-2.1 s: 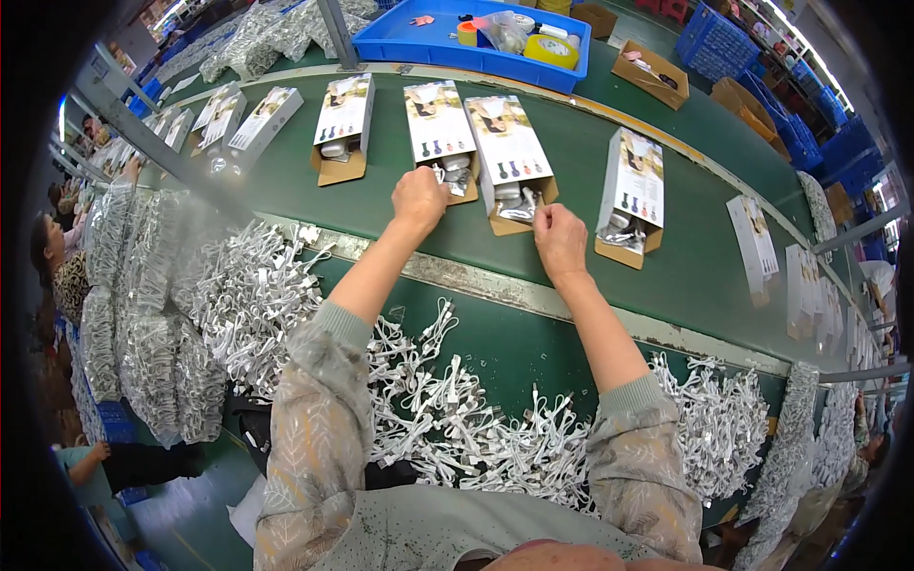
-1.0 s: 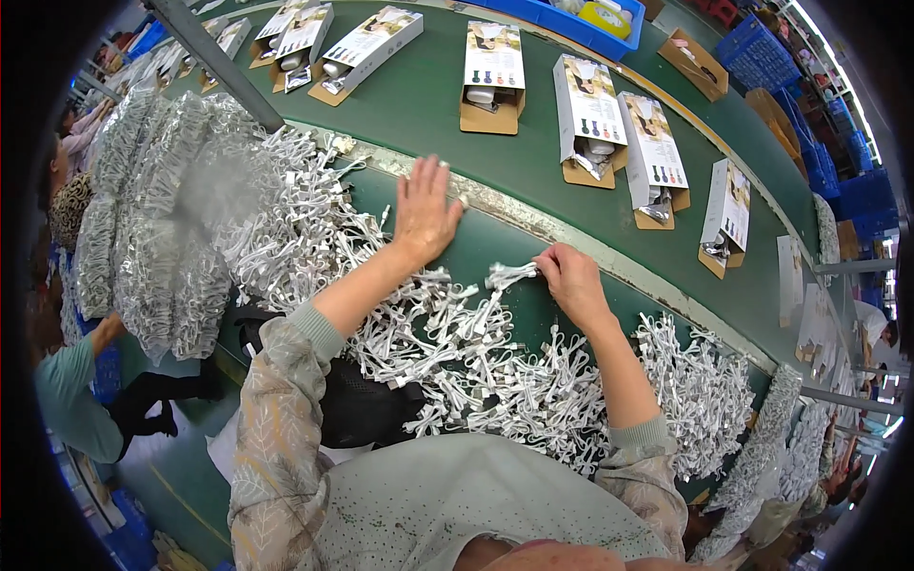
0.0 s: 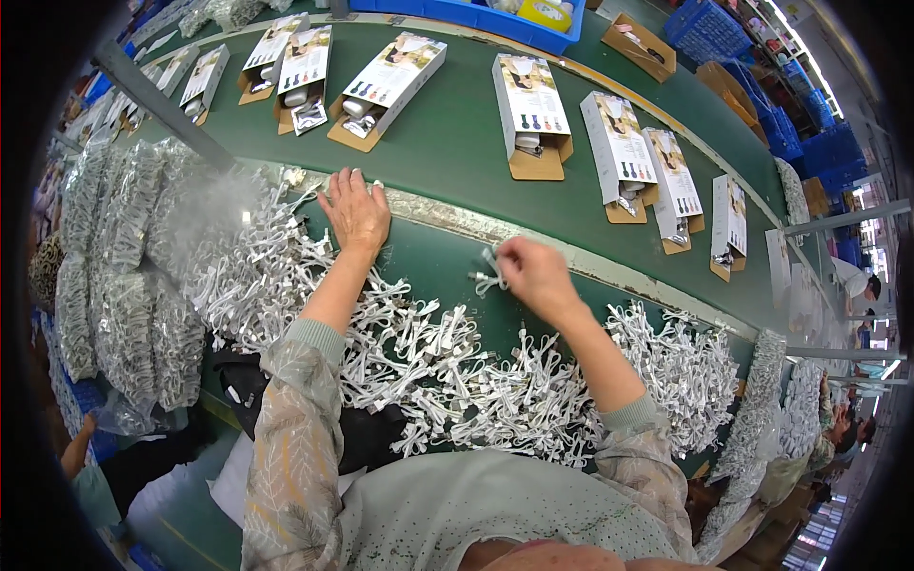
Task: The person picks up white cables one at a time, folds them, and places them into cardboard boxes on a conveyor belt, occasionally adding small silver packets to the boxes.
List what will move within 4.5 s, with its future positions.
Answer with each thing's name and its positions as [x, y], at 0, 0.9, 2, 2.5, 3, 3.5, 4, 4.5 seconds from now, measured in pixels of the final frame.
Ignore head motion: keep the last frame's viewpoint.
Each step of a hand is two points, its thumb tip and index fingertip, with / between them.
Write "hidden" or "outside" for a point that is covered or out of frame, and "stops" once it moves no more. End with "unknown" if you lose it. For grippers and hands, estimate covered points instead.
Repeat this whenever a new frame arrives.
white folded cable: [484, 283] [496, 260] hidden hidden hidden hidden hidden hidden
white folded cable: hidden hidden [455, 339] [560, 169] hidden hidden hidden hidden
white folded cable: hidden hidden hidden hidden [476, 321] [563, 178] hidden hidden
white folded cable: hidden hidden hidden hidden hidden [477, 264] [477, 264] [560, 180]
right hand: [503, 260]/[504, 256] [538, 250]/[545, 230] [472, 330]/[481, 328] [567, 175]/[572, 182] [507, 313]/[507, 301] [575, 189]/[576, 198] [504, 256]/[503, 238] [568, 193]/[569, 199]

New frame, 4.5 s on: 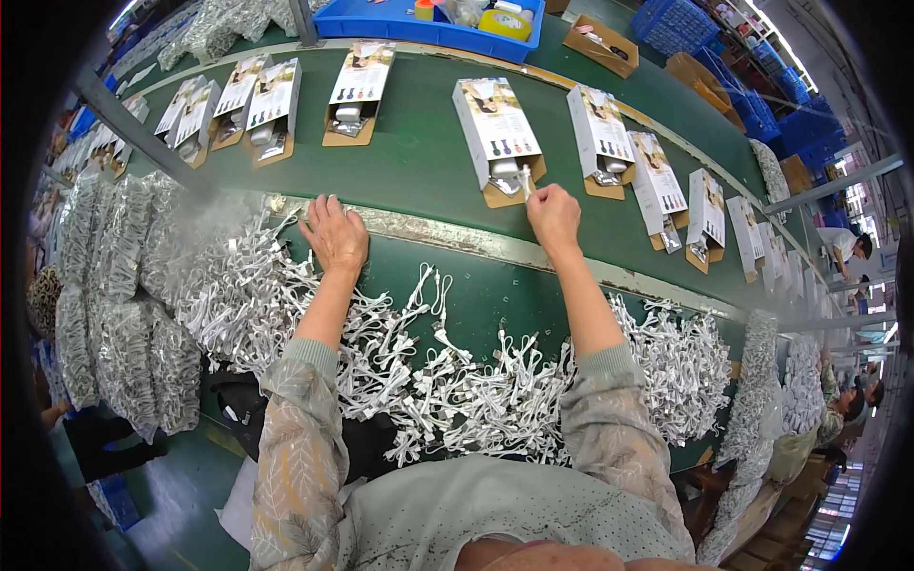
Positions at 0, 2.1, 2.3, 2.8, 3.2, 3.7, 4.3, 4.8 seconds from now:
white folded cable: hidden [444, 319] [445, 320] [519, 181] hidden hidden hidden hidden
white folded cable: hidden hidden hidden [433, 320] [482, 229] hidden hidden hidden
white folded cable: hidden hidden hidden [406, 309] [406, 309] [406, 309] [555, 237] hidden
right hand: [538, 194]/[540, 199] [470, 282]/[447, 272] [471, 304]/[461, 295] [501, 221]/[502, 205] [498, 250]/[503, 249] [439, 274]/[428, 252] [558, 254]/[564, 244] [533, 267]/[542, 255]

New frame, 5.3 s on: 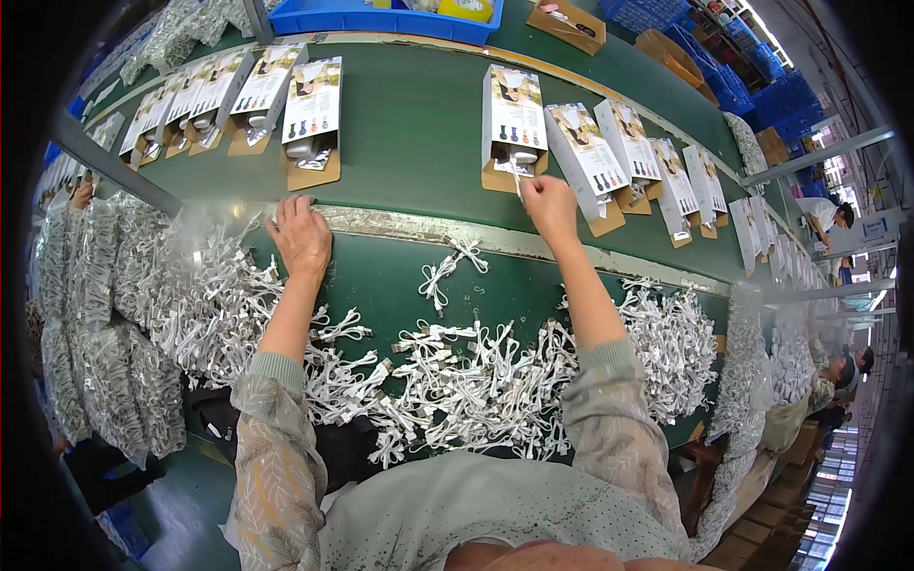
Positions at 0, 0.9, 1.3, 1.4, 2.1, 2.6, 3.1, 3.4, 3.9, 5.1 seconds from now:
white folded cable: [470, 256] [442, 250] [457, 170] hidden hidden hidden hidden hidden hidden hidden
white folded cable: hidden [434, 265] [434, 265] [434, 265] [439, 138] hidden hidden hidden hidden hidden
white folded cable: hidden [439, 287] [439, 287] [439, 287] [439, 287] [441, 251] [475, 129] [513, 139] hidden hidden
white folded cable: hidden [373, 304] [373, 304] [373, 304] [373, 304] [373, 304] [373, 304] [373, 304] [425, 254] hidden
left hand: [311, 212]/[308, 200] [309, 217]/[287, 205] [310, 218]/[290, 204] [307, 219]/[287, 205] [314, 218]/[292, 205] [307, 218]/[288, 203] [309, 217]/[287, 204] [312, 219]/[290, 205] [309, 218]/[292, 203] [509, 258]/[502, 250]
right hand: [525, 182]/[529, 192] [458, 251]/[461, 257] [452, 189]/[463, 179] [445, 233]/[453, 220] [439, 146]/[451, 146] [461, 255]/[462, 251] [466, 150]/[474, 147] [508, 163]/[509, 149] [456, 258]/[458, 253] [523, 223]/[520, 232]

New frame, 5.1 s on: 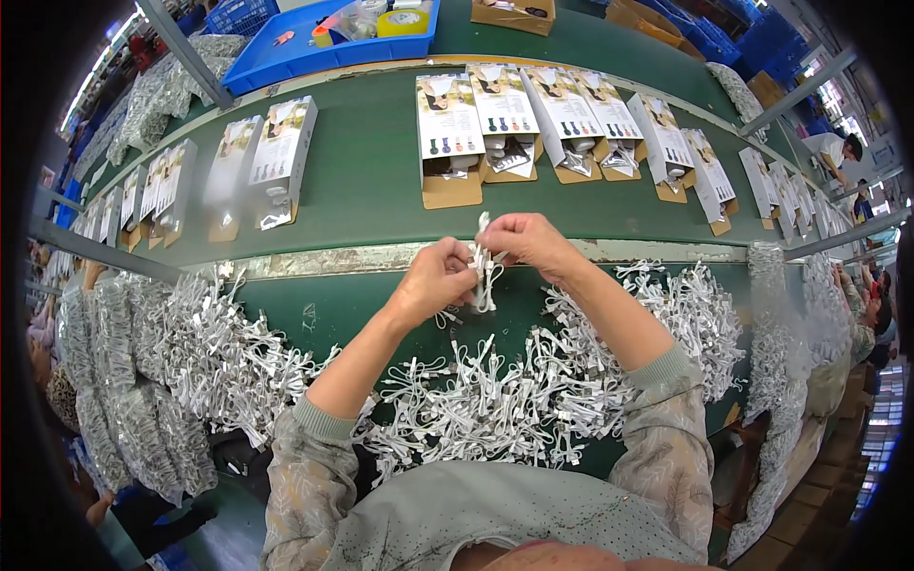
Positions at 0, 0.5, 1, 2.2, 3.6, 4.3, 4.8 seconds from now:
white folded cable: [484, 240] [573, 149] hidden hidden hidden hidden hidden
white folded cable: [476, 271] [485, 225] [547, 173] hidden hidden hidden hidden
white folded cable: [487, 288] [483, 293] [483, 293] [523, 160] hidden hidden hidden
white folded cable: hidden hidden hidden [470, 276] [573, 171] hidden hidden
white folded cable: hidden hidden hidden hidden [426, 332] [432, 326] [406, 251]
white folded cable: hidden hidden hidden hidden hidden [546, 308] [526, 182]
left hand: [476, 271]/[469, 265] [481, 228]/[477, 224] [536, 197]/[537, 191] [458, 311]/[444, 301] [416, 251]/[421, 237] [402, 334]/[400, 330] [393, 279]/[386, 280]
right hand: [483, 232]/[485, 242] [566, 149]/[571, 156] [580, 201]/[580, 201] [518, 168]/[520, 169] [580, 173]/[581, 177] [558, 294]/[551, 292] [539, 184]/[542, 184]

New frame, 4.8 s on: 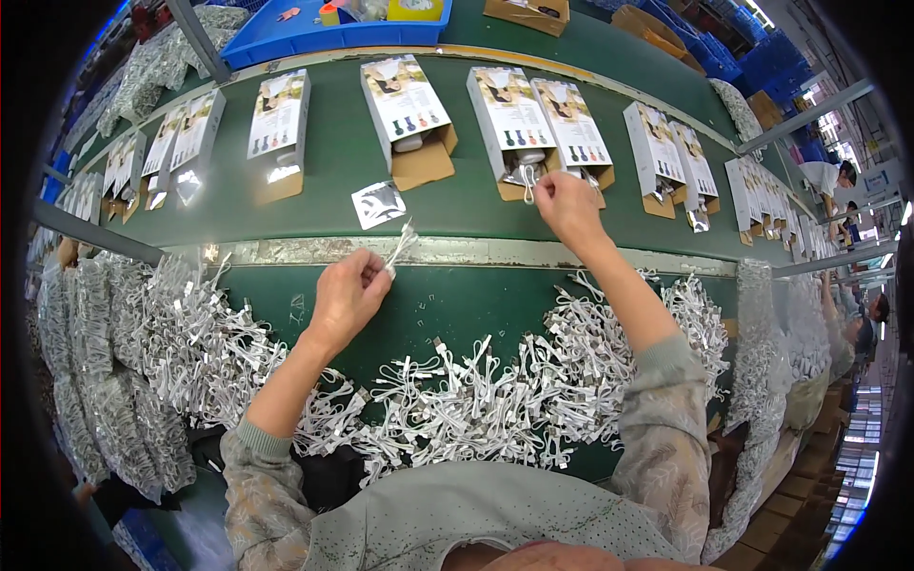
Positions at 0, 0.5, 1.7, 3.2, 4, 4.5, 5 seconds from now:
white folded cable: [401, 246] [474, 145] hidden hidden hidden hidden hidden
white folded cable: [528, 183] [549, 164] hidden hidden hidden hidden hidden
white folded cable: hidden hidden [379, 289] [318, 226] [381, 164] hidden hidden
white folded cable: hidden hidden [428, 298] [381, 220] [472, 211] [515, 215] [530, 209]
white folded cable: hidden hidden [399, 329] [399, 329] [399, 329] [391, 329] [384, 317]
left hand: [386, 274]/[379, 275] [488, 157]/[487, 157] [368, 299]/[359, 304] [307, 236]/[310, 232] [384, 165]/[377, 153] [369, 349]/[360, 336] [361, 338]/[355, 334]
right hand: [541, 186]/[544, 187] [544, 180]/[544, 173] [447, 284]/[447, 276] [382, 189]/[387, 199] [461, 239]/[470, 233] [511, 226]/[524, 211] [531, 205]/[538, 209]

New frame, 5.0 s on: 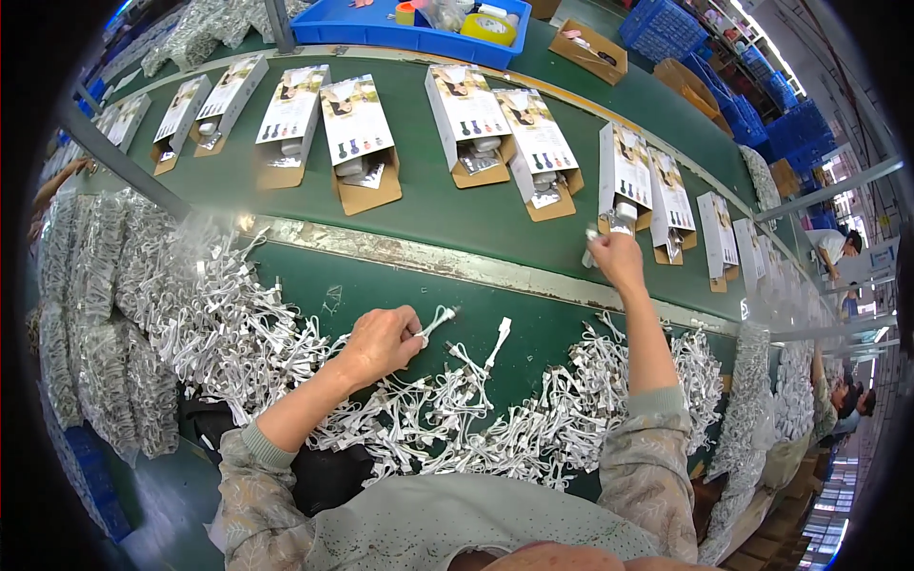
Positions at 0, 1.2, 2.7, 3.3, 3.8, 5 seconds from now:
white folded cable: [497, 343] [506, 313] hidden hidden hidden hidden
white folded cable: hidden [471, 360] [431, 310] [394, 160] hidden hidden
left hand: [418, 342]/[410, 336] [442, 357]/[440, 351] [427, 311]/[423, 305] [416, 166]/[408, 163] [436, 430]/[443, 379] [402, 351]/[399, 332]
right hand: [593, 244]/[596, 249] [528, 333]/[527, 316] [457, 313]/[459, 301] [470, 452]/[468, 416] [471, 417]/[466, 392] [478, 243]/[471, 246]

